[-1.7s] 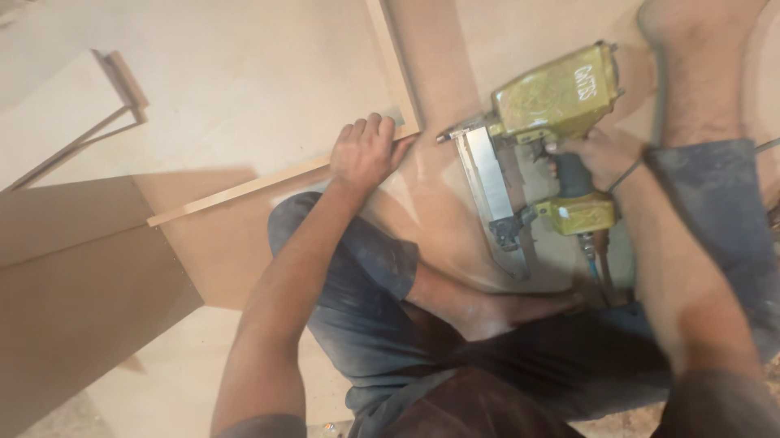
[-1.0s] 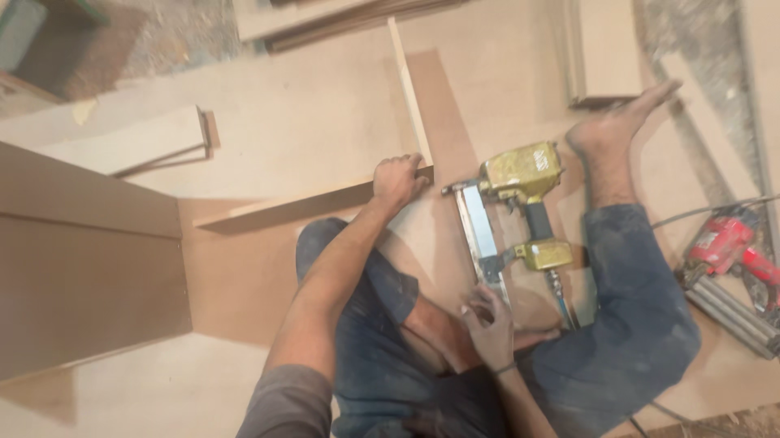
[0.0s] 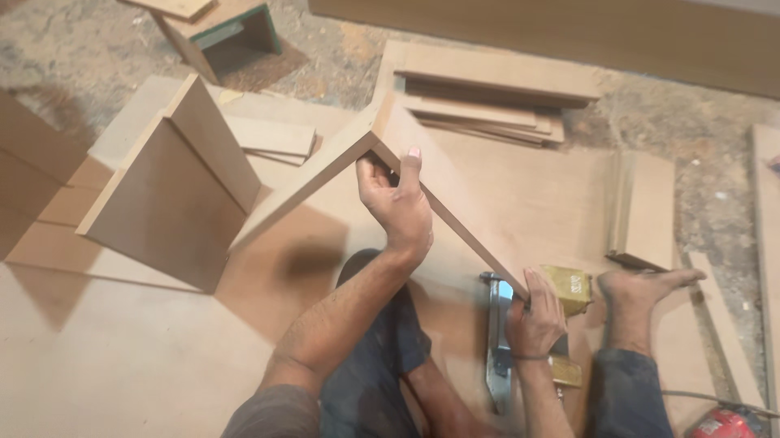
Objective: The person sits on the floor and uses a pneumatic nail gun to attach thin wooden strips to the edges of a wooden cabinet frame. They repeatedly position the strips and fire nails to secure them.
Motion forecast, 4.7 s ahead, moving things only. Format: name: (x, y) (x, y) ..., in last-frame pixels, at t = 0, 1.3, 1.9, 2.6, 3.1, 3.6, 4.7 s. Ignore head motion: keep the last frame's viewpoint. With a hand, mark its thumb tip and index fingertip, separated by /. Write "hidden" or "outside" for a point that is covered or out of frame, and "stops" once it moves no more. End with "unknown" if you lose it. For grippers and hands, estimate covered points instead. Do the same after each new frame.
joined wooden board frame: (408, 152) (410, 220) (395, 243) (424, 267) (424, 267) (424, 267) (349, 247)
short wooden side panel: (648, 209) (648, 209) (648, 209) (648, 209) (640, 215) (637, 231) (486, 243)
left hand: (411, 153)/(389, 142) (323, 192)/(333, 182) (304, 216)/(328, 222) (361, 293)/(349, 275) unknown
right hand: (525, 290)/(528, 270) (472, 289)/(494, 223) (447, 252)/(449, 233) (519, 265)/(537, 252) (597, 261)/(644, 266) (608, 275)/(661, 283) (488, 308)/(477, 300)

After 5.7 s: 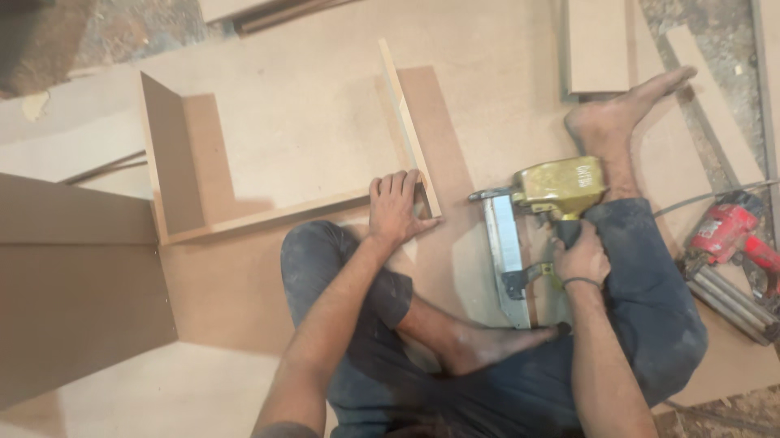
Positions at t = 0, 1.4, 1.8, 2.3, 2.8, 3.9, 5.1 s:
left hand: (441, 222)/(415, 172) (423, 200)/(410, 194) (429, 201)/(416, 192) (424, 203)/(429, 184) (418, 205)/(431, 186) (425, 202)/(430, 175) (426, 203)/(431, 178)
right hand: (553, 236)/(582, 214) (425, 203)/(425, 184) (428, 205)/(430, 186) (427, 205)/(428, 194) stops

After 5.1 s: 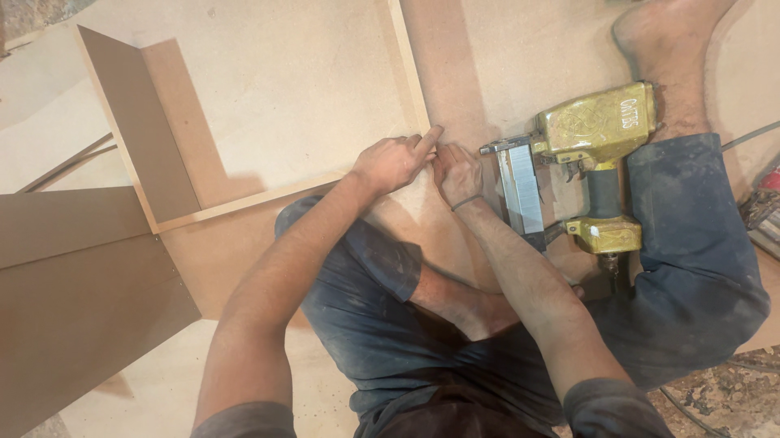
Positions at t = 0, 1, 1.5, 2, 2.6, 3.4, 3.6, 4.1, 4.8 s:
yellow pneumatic nail gun: (585, 164) (585, 164) (585, 164) (585, 164) (585, 164) (537, 160) (530, 163) (533, 167) (530, 171)
left hand: (431, 157)/(436, 125) (424, 161)/(430, 135) (425, 161)/(429, 134) (425, 160)/(429, 133) (419, 160)/(429, 141) (406, 171)/(426, 145) stops
right hand: (436, 158)/(436, 147) (432, 159)/(434, 153) (431, 158)/(434, 155) (431, 159)/(432, 150) (574, 167)/(601, 150) (536, 165)/(529, 159) (526, 171)/(515, 165) (529, 177)/(515, 167) (530, 188)/(523, 165)

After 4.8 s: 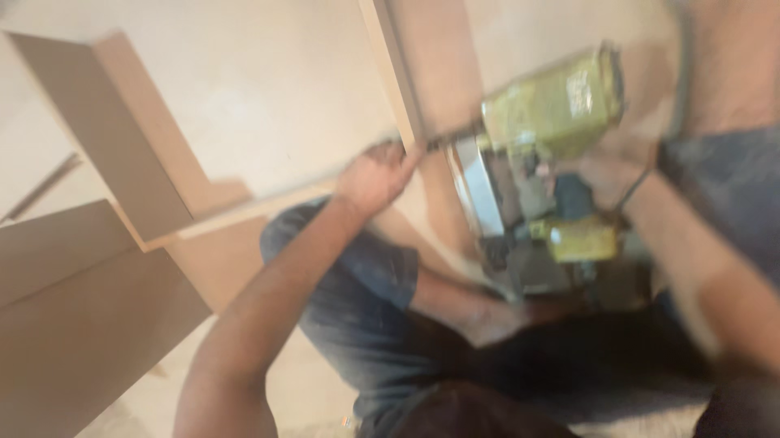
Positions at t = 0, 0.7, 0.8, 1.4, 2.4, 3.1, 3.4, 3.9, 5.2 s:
yellow pneumatic nail gun: (546, 152) (557, 161) (556, 162) (557, 159) (552, 159) (556, 159) (547, 161) (540, 155) (518, 169)
joined wooden board frame: (274, 201) (273, 198) (274, 199) (276, 200) (276, 199) (272, 200) (273, 201) (273, 203) (261, 187)
short wooden side panel: (392, 71) (389, 76) (389, 76) (389, 76) (389, 76) (389, 76) (389, 76) (389, 76) (360, 58)
left hand: (401, 167)/(421, 137) (412, 165)/(392, 158) (414, 166)/(392, 161) (412, 170)/(392, 164) (413, 168)/(390, 167) (408, 168)/(386, 165) (409, 169)/(384, 168) (408, 170)/(382, 169) (418, 130)/(416, 99)
right hand: (544, 175)/(537, 146) (568, 181)/(542, 164) (570, 183)/(542, 167) (569, 183)/(540, 164) (567, 188)/(539, 171) (564, 186)/(536, 168) (554, 187)/(527, 174) (549, 183)/(523, 167) (523, 276)/(542, 252)

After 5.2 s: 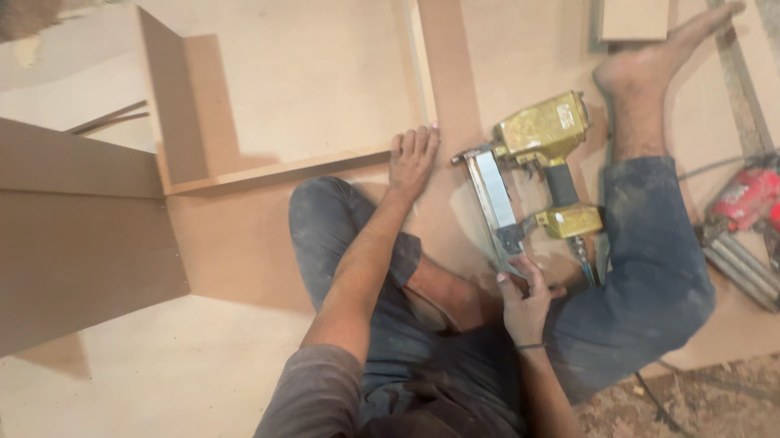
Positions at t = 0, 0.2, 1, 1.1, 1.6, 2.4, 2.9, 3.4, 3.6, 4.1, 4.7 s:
joined wooden board frame: (292, 168) (289, 170) (293, 159) (288, 154) (292, 146) (189, 268) (91, 386) (33, 381) (37, 382) (22, 393) (1, 368)
short wooden side panel: (420, 61) (414, 34) (409, 1) outside outside (235, 86) (208, 277) (140, 281) (145, 276) (153, 314) (81, 323)
left hand: (429, 149)/(434, 122) (426, 146)/(431, 120) (270, 151)/(268, 146) (272, 148)/(267, 141) (308, 168)/(269, 147) (256, 279)/(221, 295) (213, 319)/(198, 361) (192, 313)/(161, 318) (229, 279)/(200, 291) (228, 298)/(205, 301) (175, 301)/(137, 311)
right hand: (503, 277)/(519, 257) (500, 259)/(512, 238) (433, 88)/(441, 75) (435, 86)/(442, 70) (431, 15)/(437, 16) (284, 133)/(297, 124) (286, 303)/(276, 281) (291, 287)/(270, 265) (295, 291)/(274, 271) (292, 289)/(272, 270) (290, 294)/(271, 276)

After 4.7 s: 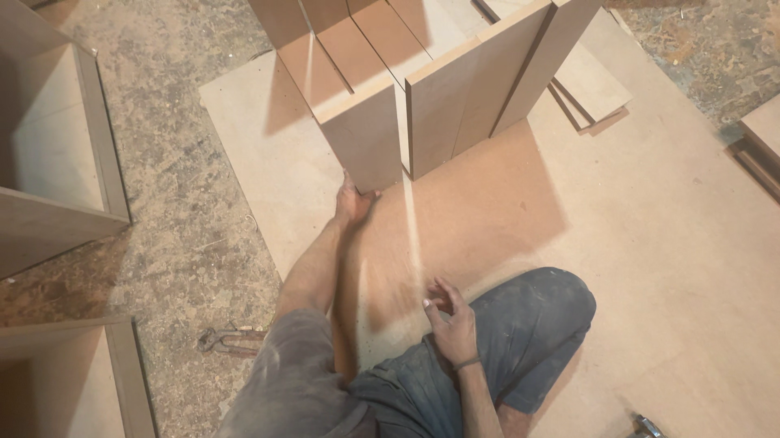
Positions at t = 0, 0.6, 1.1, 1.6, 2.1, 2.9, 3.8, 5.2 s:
joined wooden board frame: (341, 116) (342, 126) (341, 123) (343, 122) (337, 138) stops
short wooden side panel: hidden hidden hidden hidden outside outside outside (653, 369)
left hand: (380, 188)/(365, 161) (394, 194)/(366, 169) (403, 200)/(353, 182) (400, 203)/(354, 182) (487, 301)/(486, 273) (517, 322)/(529, 300) (549, 328)/(558, 305) (573, 229)/(578, 181)
right hand: (427, 303)/(438, 278) (424, 304)/(435, 280) (425, 304)/(436, 280) (426, 305)/(436, 281) (443, 376)/(457, 355) outside outside (551, 406)/(579, 409)

